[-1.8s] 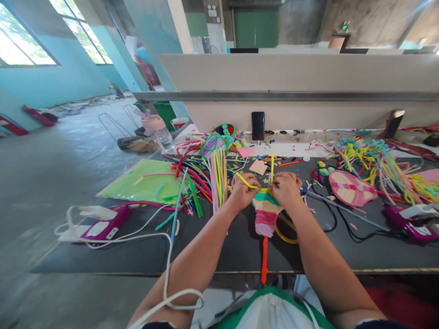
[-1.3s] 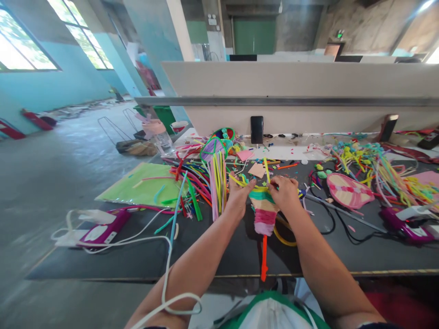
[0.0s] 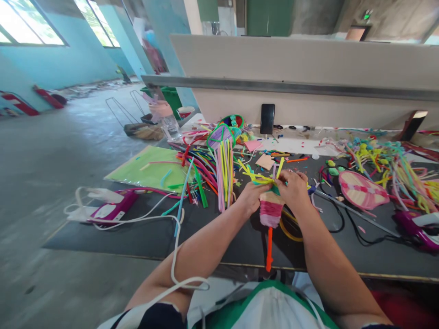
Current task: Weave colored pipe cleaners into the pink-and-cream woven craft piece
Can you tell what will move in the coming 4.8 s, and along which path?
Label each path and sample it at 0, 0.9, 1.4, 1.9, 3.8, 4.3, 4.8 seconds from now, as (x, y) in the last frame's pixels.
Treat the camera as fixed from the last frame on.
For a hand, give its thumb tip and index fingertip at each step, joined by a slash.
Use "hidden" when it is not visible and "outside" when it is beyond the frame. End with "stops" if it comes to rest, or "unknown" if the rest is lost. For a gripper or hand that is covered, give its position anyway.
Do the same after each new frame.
left hand: (274, 187)/(274, 180) (265, 176)/(250, 162) (265, 177)/(264, 169) (264, 184)/(266, 188) (274, 180)/(271, 174) (254, 167)/(252, 167) (269, 180)/(271, 183)

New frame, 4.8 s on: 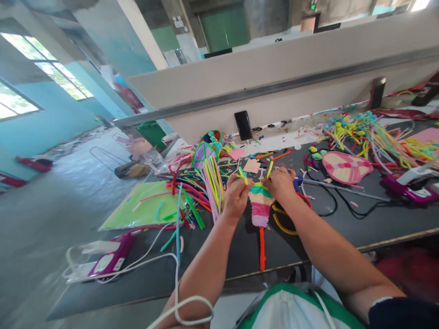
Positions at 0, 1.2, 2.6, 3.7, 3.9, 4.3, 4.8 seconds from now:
striped woven craft piece with orange stem: (261, 204) (262, 207) (264, 202) (253, 199) (252, 201) (251, 208) (250, 202)
yellow pipe cleaners: (255, 183) (264, 179) (254, 182) (250, 175) (248, 177) (254, 183) (249, 177)
left hand: (250, 185)/(254, 187) (268, 174)/(266, 165) (231, 197)/(220, 189) (247, 180)/(251, 178) (246, 181)/(253, 180) (251, 185)/(258, 182) (242, 181)/(248, 176)
right hand: (265, 177)/(267, 181) (264, 194)/(262, 195) (271, 169)/(267, 170) (281, 162)/(282, 151) (276, 163)/(274, 161) (265, 187)/(261, 179) (261, 172)/(257, 168)

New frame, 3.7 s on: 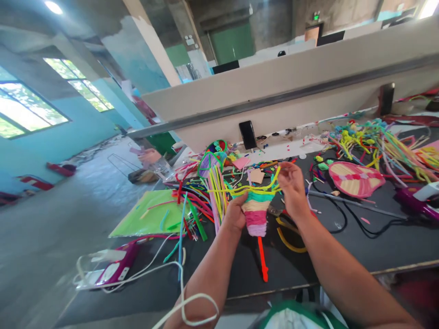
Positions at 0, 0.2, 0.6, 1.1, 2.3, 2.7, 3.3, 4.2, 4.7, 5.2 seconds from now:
striped woven craft piece with orange stem: (256, 212) (255, 215) (253, 223) (253, 216) (251, 215) (255, 217) (252, 218) (255, 222) (245, 205) (251, 212)
yellow pipe cleaners: (252, 188) (251, 190) (256, 197) (252, 190) (252, 190) (252, 192) (248, 192) (249, 195) (238, 184) (246, 188)
left hand: (250, 193)/(254, 190) (249, 193)/(257, 192) (254, 198)/(262, 195) (245, 194)/(251, 189) (248, 196)/(249, 187) (253, 198)/(252, 190) (252, 198)/(251, 190) (256, 199)/(252, 193) (234, 188)/(231, 181) (243, 191)/(242, 185)
right hand: (284, 176)/(285, 165) (279, 177)/(277, 175) (267, 202)/(264, 193) (264, 185)/(260, 181) (280, 176)/(277, 173) (270, 190)/(268, 193) (270, 188)/(265, 187) (263, 197)/(255, 196) (267, 201)/(260, 204) (259, 191)/(261, 192)

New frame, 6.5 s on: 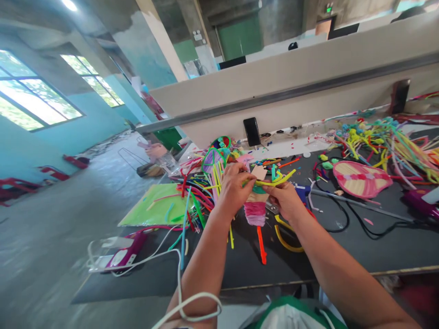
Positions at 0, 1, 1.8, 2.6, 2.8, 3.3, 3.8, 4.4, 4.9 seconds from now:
striped woven craft piece with orange stem: (256, 204) (255, 202) (254, 213) (255, 212) (255, 212) (257, 212) (260, 211) (259, 210) (265, 195)
yellow pipe cleaners: (257, 182) (253, 179) (257, 187) (258, 187) (259, 188) (262, 188) (265, 186) (260, 186) (260, 175)
left hand: (254, 179)/(255, 179) (230, 177)/(223, 169) unknown
right hand: (263, 188)/(261, 184) (269, 180)/(269, 182) (261, 187)/(261, 187) (277, 178)/(279, 176) (277, 177)/(277, 177) (287, 170)/(287, 169) (290, 171)/(292, 174) (270, 179)/(270, 183) (283, 171)/(288, 180)

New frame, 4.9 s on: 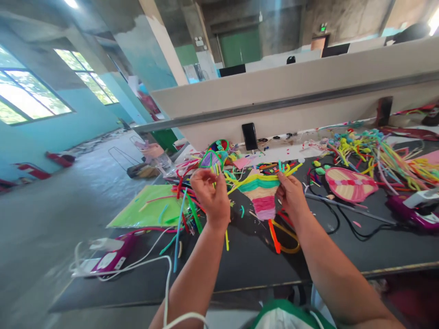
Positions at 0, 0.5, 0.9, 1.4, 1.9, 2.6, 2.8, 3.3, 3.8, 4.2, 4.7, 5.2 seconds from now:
striped woven craft piece with orange stem: (262, 196) (257, 199) (252, 203) (251, 202) (252, 203) (253, 205) (253, 204) (250, 203) (250, 204) (259, 199) (260, 204) (258, 212)
yellow pipe cleaners: (258, 177) (253, 177) (246, 183) (246, 182) (248, 182) (248, 183) (248, 183) (246, 182) (246, 183) (256, 181) (258, 185) (251, 196)
left hand: (222, 176)/(212, 170) (249, 184)/(257, 178) (242, 191)/(251, 181) (242, 190)/(252, 181) (241, 189)/(251, 181) (244, 191)/(252, 181) (244, 190)/(252, 181) (241, 190)/(249, 181) (240, 188)/(250, 181) (242, 195)/(244, 201) (261, 186)/(264, 187) (256, 197)/(247, 198)
right hand: (279, 174)/(284, 183) (274, 175)/(278, 184) (266, 179)/(271, 184) (275, 176)/(276, 180) unknown

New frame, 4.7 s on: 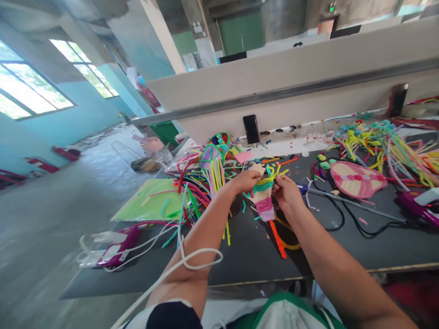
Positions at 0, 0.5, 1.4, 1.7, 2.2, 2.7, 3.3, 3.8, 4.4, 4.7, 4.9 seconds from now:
striped woven craft piece with orange stem: (263, 199) (260, 208) (263, 210) stops
yellow pipe cleaners: (261, 180) (253, 191) stops
left hand: (264, 180)/(266, 182) (258, 192)/(249, 193) (256, 197)/(254, 197) (254, 198)/(252, 199) (253, 196)/(252, 197) (256, 196)/(251, 197) (256, 195)/(249, 196) (253, 199)/(251, 198) (249, 197)/(256, 189) (262, 192)/(264, 189) (268, 189)/(263, 190)
right hand: (275, 176)/(280, 180) (269, 179)/(273, 184) (271, 179)/(274, 184) (270, 179)/(273, 186) (262, 181)/(266, 187) (262, 183)/(270, 191) (265, 180)/(270, 186) stops

